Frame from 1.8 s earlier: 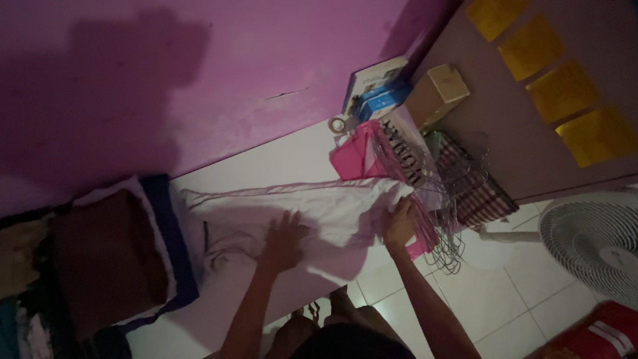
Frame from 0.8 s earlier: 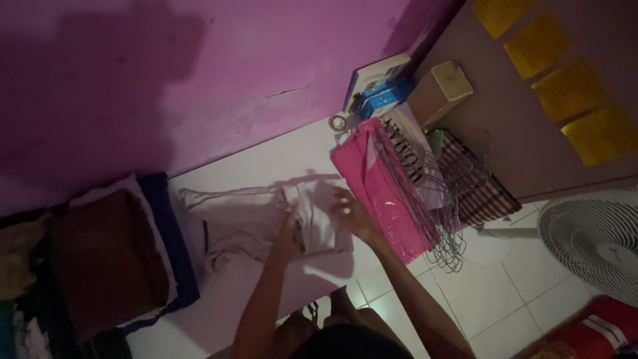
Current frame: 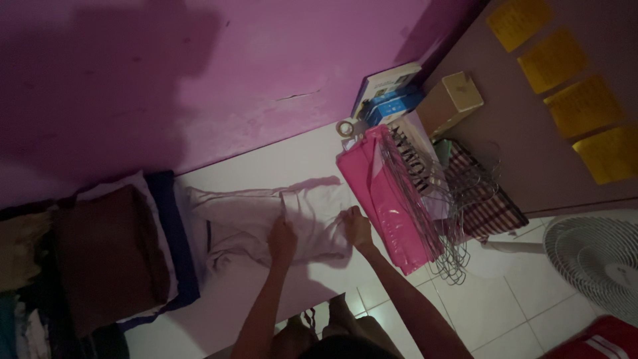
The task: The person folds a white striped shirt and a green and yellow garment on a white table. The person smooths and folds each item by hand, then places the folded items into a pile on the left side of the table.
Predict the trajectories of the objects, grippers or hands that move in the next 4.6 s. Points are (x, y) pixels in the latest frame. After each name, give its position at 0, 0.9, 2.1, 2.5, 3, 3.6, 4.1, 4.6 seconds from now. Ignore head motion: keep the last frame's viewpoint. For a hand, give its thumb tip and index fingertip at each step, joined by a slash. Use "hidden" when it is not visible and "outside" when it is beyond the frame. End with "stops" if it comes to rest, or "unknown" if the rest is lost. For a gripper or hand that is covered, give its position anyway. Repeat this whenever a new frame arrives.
white striped garment: (271, 225) (274, 216) (278, 221) (274, 221) (327, 201) (316, 216) (304, 220) (303, 219)
left hand: (290, 219)/(284, 212) (273, 186)/(272, 185) (300, 239)/(294, 226) (318, 233)/(312, 215) (287, 225)/(289, 218) (294, 223)/(284, 214) (269, 222)/(263, 219) (296, 254)/(291, 259)
right hand: (340, 208)/(345, 206) (337, 166)/(334, 162) (358, 211)/(356, 207) (331, 194)/(344, 194) (376, 171)/(381, 148) (299, 234)/(301, 207) (293, 246)/(298, 210) (267, 206)/(266, 176)

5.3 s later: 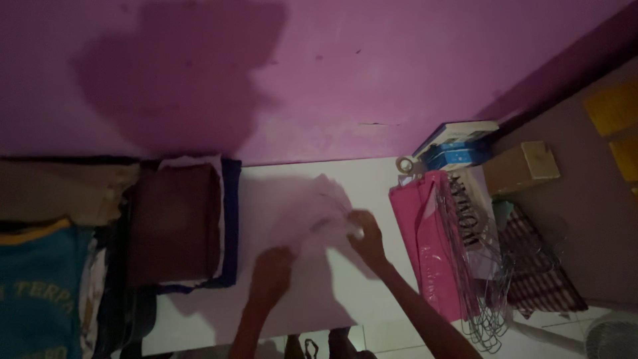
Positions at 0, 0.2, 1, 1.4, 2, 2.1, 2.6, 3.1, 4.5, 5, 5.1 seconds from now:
white striped garment: (311, 224) (319, 244) (301, 224) (303, 222) (305, 225) (304, 224) (303, 230) (306, 230) (300, 228) (307, 229) (310, 232)
left hand: (288, 263)/(293, 256) (295, 281)/(297, 271) (276, 274)/(280, 264) (290, 261)/(279, 246) (274, 263)/(266, 253) (277, 268)/(267, 257) (280, 267)/(273, 266) (286, 276)/(279, 275) (280, 253)/(267, 251) (302, 288)/(307, 257) (314, 287)/(321, 260)
right hand: (350, 234)/(350, 217) (358, 258)/(357, 241) (350, 251)/(344, 234) (338, 244)/(344, 226) (352, 235)/(352, 230) (356, 237)/(355, 231) (342, 253)/(352, 243) (348, 255)/(350, 255) (341, 226)/(346, 231) (329, 255)/(332, 247) (323, 258)/(323, 248)

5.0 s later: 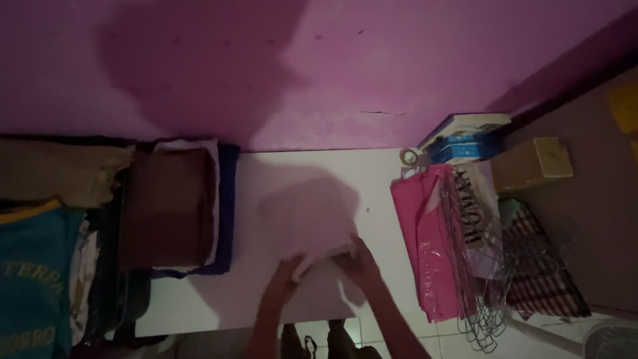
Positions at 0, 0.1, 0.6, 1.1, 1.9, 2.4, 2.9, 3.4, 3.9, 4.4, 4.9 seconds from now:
white striped garment: (309, 219) (312, 223) (323, 224) (286, 270) outside outside outside outside outside outside outside
left hand: (301, 278)/(307, 247) (313, 278)/(321, 252) (302, 272)/(308, 262) (250, 247)/(270, 228) (44, 340)/(74, 309) outside/(29, 316) outside (4, 318)/outside (4, 286)/outside (36, 265)/outside (90, 324)/outside
right hand: (330, 247)/(333, 238) (324, 250)/(324, 239) (351, 216)/(371, 211) (317, 208)/(316, 192) (155, 253)/(153, 223) (40, 244)/(44, 224) (53, 224)/(43, 207) outside (16, 295)/outside (60, 265)/(92, 214) (69, 266)/(73, 217)

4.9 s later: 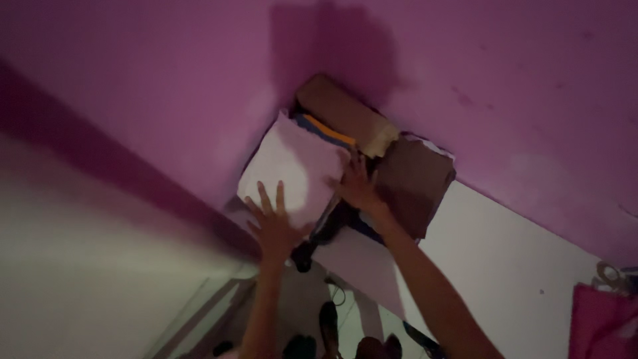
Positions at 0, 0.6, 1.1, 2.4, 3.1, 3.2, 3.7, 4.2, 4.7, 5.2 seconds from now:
left hand: (314, 228)/(278, 185) (295, 331)/(263, 316) outside outside outside outside/(268, 354) (402, 307)/(394, 296) (488, 314)/(450, 272) (464, 274)/(470, 271) outside
right hand: (324, 181)/(339, 151) (312, 280)/(304, 272) outside outside (370, 316)/(355, 297) (398, 295)/(381, 277) (411, 351)/(396, 308) (525, 303)/(491, 282) (562, 296)/(545, 277) (576, 352)/(584, 347)

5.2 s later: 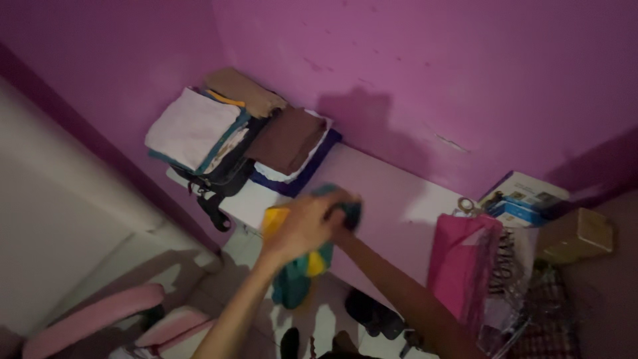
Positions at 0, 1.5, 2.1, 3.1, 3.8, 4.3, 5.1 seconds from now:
green and yellow garment: (304, 249) (312, 222) (334, 213) (303, 229) (313, 227) (318, 218) (318, 219)
left hand: (338, 212)/(349, 202) (304, 180)/(297, 184) (352, 233)/(348, 232) (230, 176)/(228, 185) (268, 222)/(276, 180) (297, 187)/(306, 164) (289, 197)/(293, 194)
right hand: (346, 216)/(354, 213) (300, 212)/(297, 203) (308, 203)/(307, 194) (366, 210)/(367, 201) (332, 211)/(321, 206) (286, 190)/(286, 185) (299, 200)/(291, 200)

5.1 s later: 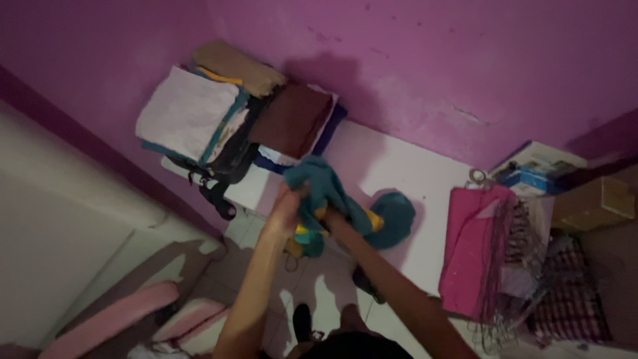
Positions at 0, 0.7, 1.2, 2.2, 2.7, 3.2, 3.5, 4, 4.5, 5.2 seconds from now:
green and yellow garment: (337, 204) (339, 217) (325, 188) (344, 204) (325, 210) (301, 206) (254, 205) (163, 252) (175, 246) (199, 237)
left hand: (306, 186)/(310, 181) (345, 231)/(348, 233) (299, 185)/(287, 160) (323, 199)/(328, 186) (282, 179)/(286, 174) (194, 191)/(198, 185) (61, 235)/(76, 216) (84, 214)/(88, 214) (102, 218)/(108, 220) (204, 216)/(201, 218)
right hand: (314, 186)/(304, 186) (321, 169)/(322, 168) (330, 173)/(330, 173) (333, 174)/(332, 174) (322, 180)/(317, 178) (339, 210)/(331, 211) (393, 176)/(385, 176) (299, 212)/(299, 198) (297, 183)/(305, 167) (228, 231)/(226, 226)

